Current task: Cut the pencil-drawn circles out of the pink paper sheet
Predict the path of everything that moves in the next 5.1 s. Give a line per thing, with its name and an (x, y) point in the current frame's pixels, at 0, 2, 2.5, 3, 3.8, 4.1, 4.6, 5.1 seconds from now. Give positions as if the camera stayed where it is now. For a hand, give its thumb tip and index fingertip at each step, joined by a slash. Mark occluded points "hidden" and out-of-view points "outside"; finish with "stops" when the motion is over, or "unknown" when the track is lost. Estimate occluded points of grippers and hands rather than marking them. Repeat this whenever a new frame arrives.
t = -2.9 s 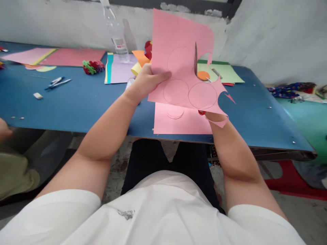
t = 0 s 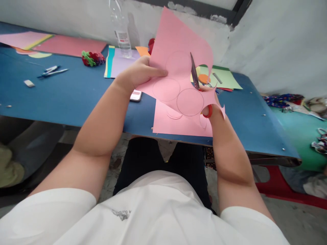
pink paper sheet with drawn circles: (180, 65) (176, 65) (192, 55) (193, 52) (196, 62) (197, 63) (195, 61) (193, 59)
scissors with red and yellow handles: (196, 82) (197, 84) hidden hidden (207, 80) stops
left hand: (171, 75)/(166, 72) (164, 69)/(162, 68) (179, 67)/(176, 67) (176, 64)/(172, 66) (181, 70)/(175, 70) (181, 72)/(177, 72) (180, 70)/(175, 70) (179, 66)/(174, 69)
right hand: (188, 89)/(193, 93) (188, 89)/(201, 97) unknown

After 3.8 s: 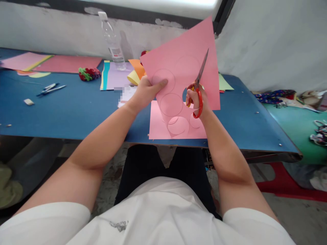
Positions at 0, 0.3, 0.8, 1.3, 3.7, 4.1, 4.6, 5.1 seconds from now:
pink paper sheet with drawn circles: (184, 69) (184, 71) (183, 69) (181, 68) (170, 65) (168, 66) (166, 65) (173, 63)
scissors with red and yellow handles: (197, 84) (197, 84) (198, 83) (197, 84) (193, 88) (192, 89) stops
left hand: (171, 78)/(166, 78) (171, 80)/(168, 79) (170, 78)/(166, 78) (168, 75)/(165, 77) (160, 64)/(154, 72) (155, 63)/(153, 72) (154, 61)/(150, 70) unknown
right hand: (185, 87)/(188, 90) (186, 84)/(188, 90) (184, 85)/(191, 90) (184, 86)/(191, 92) (185, 93)/(189, 96) (182, 91)/(191, 99) (181, 91)/(192, 100) (179, 91)/(192, 102)

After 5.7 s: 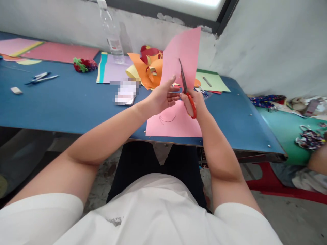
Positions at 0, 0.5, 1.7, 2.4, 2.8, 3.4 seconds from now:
pink paper sheet with drawn circles: (184, 58) (178, 52) (175, 56) (178, 63) (174, 61) (173, 61)
scissors with red and yellow handles: (185, 90) (186, 89) hidden (192, 86) stops
left hand: (181, 67)/(178, 89) (163, 60)/(164, 66) (174, 71)/(173, 76) (179, 74)/(176, 81) (182, 74)/(176, 83) (180, 76)/(171, 85)

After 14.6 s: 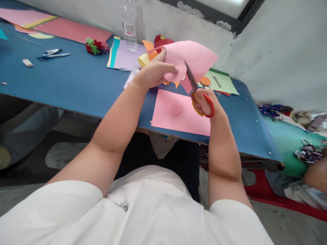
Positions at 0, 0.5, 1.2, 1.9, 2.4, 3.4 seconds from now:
pink paper sheet with drawn circles: hidden hidden hidden (188, 35) (193, 53) (196, 53)
right hand: (194, 88)/(196, 103) (193, 88)/(195, 100) (193, 85)/(191, 98) (196, 83)/(187, 96) (193, 85)/(186, 92) (182, 93)/(189, 92)

